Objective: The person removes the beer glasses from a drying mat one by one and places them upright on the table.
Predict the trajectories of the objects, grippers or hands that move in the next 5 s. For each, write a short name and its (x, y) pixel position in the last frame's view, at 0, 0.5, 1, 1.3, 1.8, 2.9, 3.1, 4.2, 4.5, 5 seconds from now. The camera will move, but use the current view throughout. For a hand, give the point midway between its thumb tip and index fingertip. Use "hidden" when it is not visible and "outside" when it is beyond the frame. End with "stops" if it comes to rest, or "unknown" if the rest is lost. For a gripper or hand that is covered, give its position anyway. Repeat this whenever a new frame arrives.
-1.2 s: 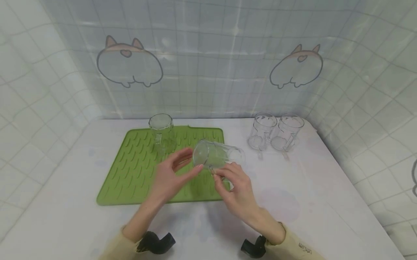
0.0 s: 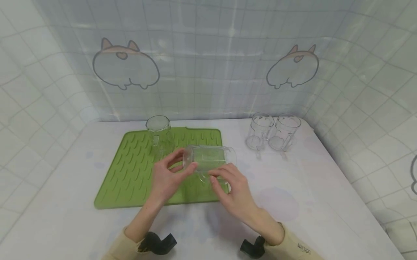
clear glass beer mug: (210, 160) (204, 156) (201, 153) (200, 152) (201, 151) (206, 150) (207, 152) (208, 159) stops
left hand: (184, 158) (178, 155) (174, 153) (173, 153) (174, 152) (184, 162) (186, 166) (194, 177) stops
right hand: (204, 177) (213, 170) (216, 167) (214, 168) (214, 172) (225, 160) (225, 160) (218, 166) stops

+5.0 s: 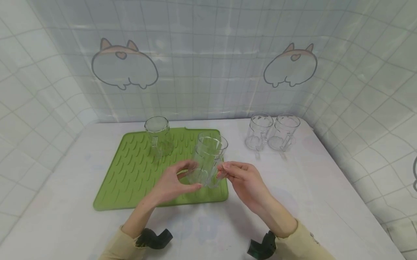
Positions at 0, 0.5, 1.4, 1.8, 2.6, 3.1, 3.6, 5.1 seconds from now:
clear glass beer mug: (208, 159) (208, 159) (212, 157) (219, 157) (239, 155) (258, 157) (275, 157) (295, 157)
left hand: (193, 176) (193, 176) (161, 173) (139, 172) (102, 173) (87, 176) (92, 177) (93, 177)
right hand: (216, 168) (215, 169) (217, 171) (222, 171) (241, 172) (261, 173) (278, 171) (300, 167)

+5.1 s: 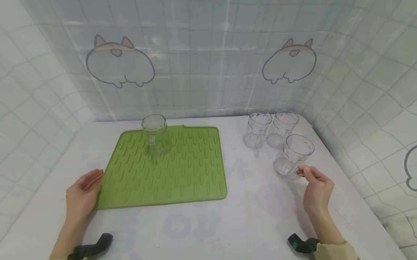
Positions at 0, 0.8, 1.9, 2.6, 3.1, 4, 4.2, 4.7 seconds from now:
right hand: (299, 165) (307, 163) (301, 165) (241, 157) (198, 156) (157, 151) (152, 150) (145, 146)

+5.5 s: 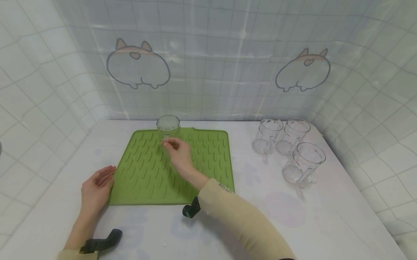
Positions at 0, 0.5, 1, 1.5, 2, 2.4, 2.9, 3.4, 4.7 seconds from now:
clear glass beer mug: (169, 133) (168, 133) (170, 134) (177, 136) (191, 140) (207, 141) (222, 145) (238, 152) (250, 159)
right hand: (156, 143) (156, 143) (159, 144) (167, 147) (183, 152) (200, 155) (215, 160) (232, 170) (246, 180)

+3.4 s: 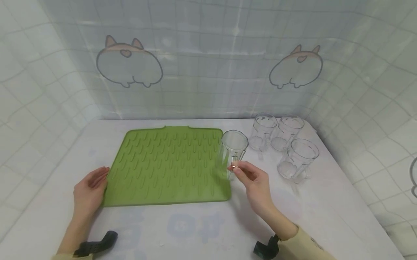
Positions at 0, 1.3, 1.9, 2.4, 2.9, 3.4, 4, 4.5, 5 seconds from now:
clear glass beer mug: (233, 150) (244, 158) (242, 160) (242, 161) (239, 164) (234, 168) (234, 171) (232, 173) (229, 170)
left hand: (97, 174) (95, 173) (132, 168) (181, 169) (212, 171) (217, 170) (214, 171) (211, 171) (208, 168)
right hand: (227, 168) (241, 178) (239, 181) (238, 185) (236, 188) (230, 193) (226, 196) (224, 198) (232, 191)

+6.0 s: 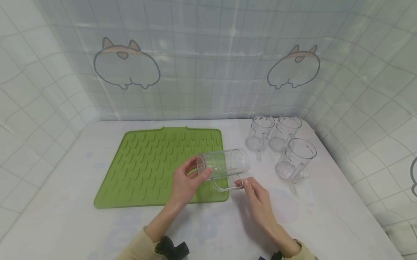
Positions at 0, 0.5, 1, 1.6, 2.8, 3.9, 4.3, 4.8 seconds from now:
clear glass beer mug: (223, 164) (225, 164) (230, 164) (231, 164) (233, 165) (229, 168) (229, 168) (234, 166)
left hand: (200, 164) (203, 166) (209, 173) (211, 175) (213, 179) (206, 180) (183, 173) (148, 168)
right hand: (236, 183) (240, 182) (246, 177) (250, 177) (250, 180) (240, 187) (239, 186) (242, 184)

